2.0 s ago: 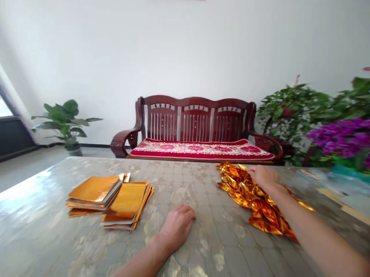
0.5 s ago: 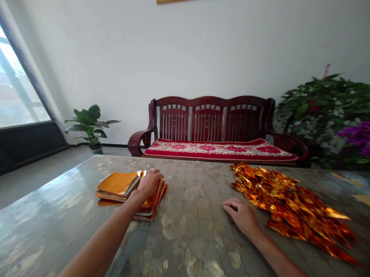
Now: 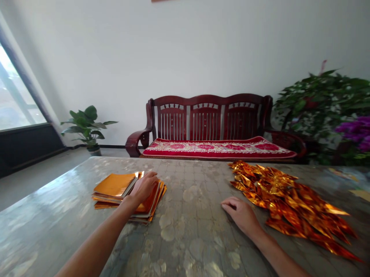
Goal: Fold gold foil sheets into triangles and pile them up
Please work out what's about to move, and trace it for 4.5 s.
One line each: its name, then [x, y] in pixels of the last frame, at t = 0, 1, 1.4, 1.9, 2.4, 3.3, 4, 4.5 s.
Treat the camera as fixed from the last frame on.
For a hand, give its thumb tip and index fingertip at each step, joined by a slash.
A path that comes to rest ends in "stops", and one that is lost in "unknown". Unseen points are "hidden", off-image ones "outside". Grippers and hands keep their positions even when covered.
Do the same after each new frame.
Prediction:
gold foil sheet with white back: [146, 199] [149, 195] [187, 215] [206, 216] [203, 205] [205, 201] stops
left hand: [155, 181]/[157, 185] [148, 188]/[149, 192] [189, 204]/[193, 207] [206, 214]/[212, 218] [195, 214]/[207, 217] [198, 215]/[200, 219] [196, 212]/[192, 217] [194, 212]/[191, 217]
right hand: [224, 204]/[221, 207] [224, 204]/[221, 208] [223, 211]/[214, 196] [214, 217]/[208, 216] [215, 219]/[213, 223] [216, 215]/[218, 220] [216, 214]/[220, 219] [217, 212]/[221, 219]

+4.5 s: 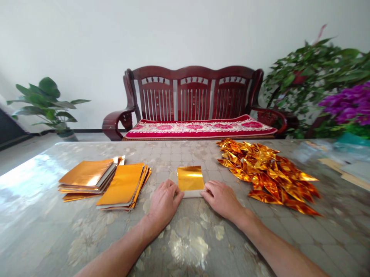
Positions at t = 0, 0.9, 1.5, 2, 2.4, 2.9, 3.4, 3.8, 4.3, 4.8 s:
gold foil sheet with white back: [191, 182] [191, 183] [191, 182] [191, 182] [191, 182] [192, 181] [205, 195] [200, 187] [193, 191] [196, 187]
left hand: [181, 193]/[178, 198] [181, 192]/[176, 198] [181, 192]/[176, 196] [180, 192]/[176, 196] [180, 192]/[177, 196] [181, 194]/[182, 197] [187, 207]/[192, 214] [178, 194]/[186, 177] [181, 199]/[195, 195] [190, 204]/[189, 205]
right hand: [203, 190]/[207, 196] [203, 192]/[209, 197] [202, 192]/[208, 197] [203, 193]/[208, 198] [202, 192]/[208, 197] [212, 179]/[210, 179] [212, 181]/[210, 174] [216, 190]/[207, 192] [207, 200]/[202, 203] [204, 199]/[202, 200]

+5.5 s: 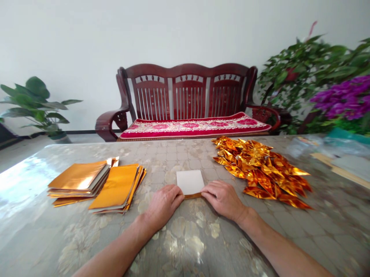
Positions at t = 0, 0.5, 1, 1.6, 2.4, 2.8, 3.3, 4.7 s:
left hand: [182, 195]/[180, 200] [181, 194]/[179, 201] [179, 193]/[176, 199] [178, 193]/[175, 199] [178, 194]/[175, 198] [177, 194]/[175, 198] [178, 194]/[175, 195] [185, 208]/[189, 202]
right hand: [202, 192]/[202, 195] [203, 192]/[205, 196] [202, 189]/[206, 194] [201, 188]/[207, 194] [202, 188]/[208, 194] [202, 189]/[207, 194] [200, 188]/[207, 193] [196, 198]/[190, 197]

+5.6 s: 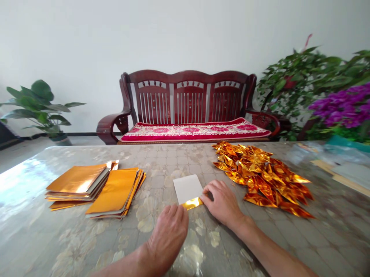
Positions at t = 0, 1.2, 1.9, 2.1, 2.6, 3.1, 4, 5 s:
left hand: [180, 219]/[183, 218] [184, 196]/[188, 198] [187, 201]/[186, 205] [184, 198]/[183, 203] [181, 194]/[185, 195] [182, 193]/[182, 190] [182, 194]/[184, 193] [184, 199]/[191, 200]
right hand: [204, 194]/[206, 195] [201, 201]/[195, 191] [197, 198]/[199, 202] [200, 198]/[199, 199] [204, 194]/[202, 194] stops

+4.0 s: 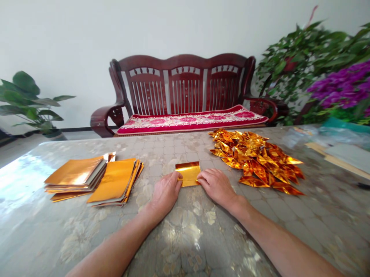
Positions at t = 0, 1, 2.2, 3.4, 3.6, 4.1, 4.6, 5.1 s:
left hand: [179, 180]/[181, 180] [181, 185]/[188, 186] [174, 197]/[178, 192] [174, 180]/[171, 178] [174, 181]/[170, 179] [174, 180]/[169, 178] [175, 179]/[173, 180] [174, 177]/[175, 169]
right hand: [199, 179]/[199, 180] [199, 179]/[199, 181] [208, 188]/[203, 189] [196, 187]/[199, 191] [197, 186]/[199, 191] [197, 185]/[198, 190] [196, 186]/[197, 189] [198, 179]/[199, 180]

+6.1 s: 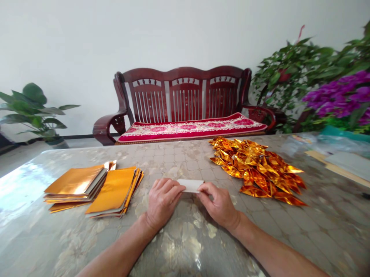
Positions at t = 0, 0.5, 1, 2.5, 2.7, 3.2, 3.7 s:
left hand: [182, 189]/[185, 189] [187, 197]/[190, 196] [183, 194]/[184, 197] [179, 188]/[181, 189] stops

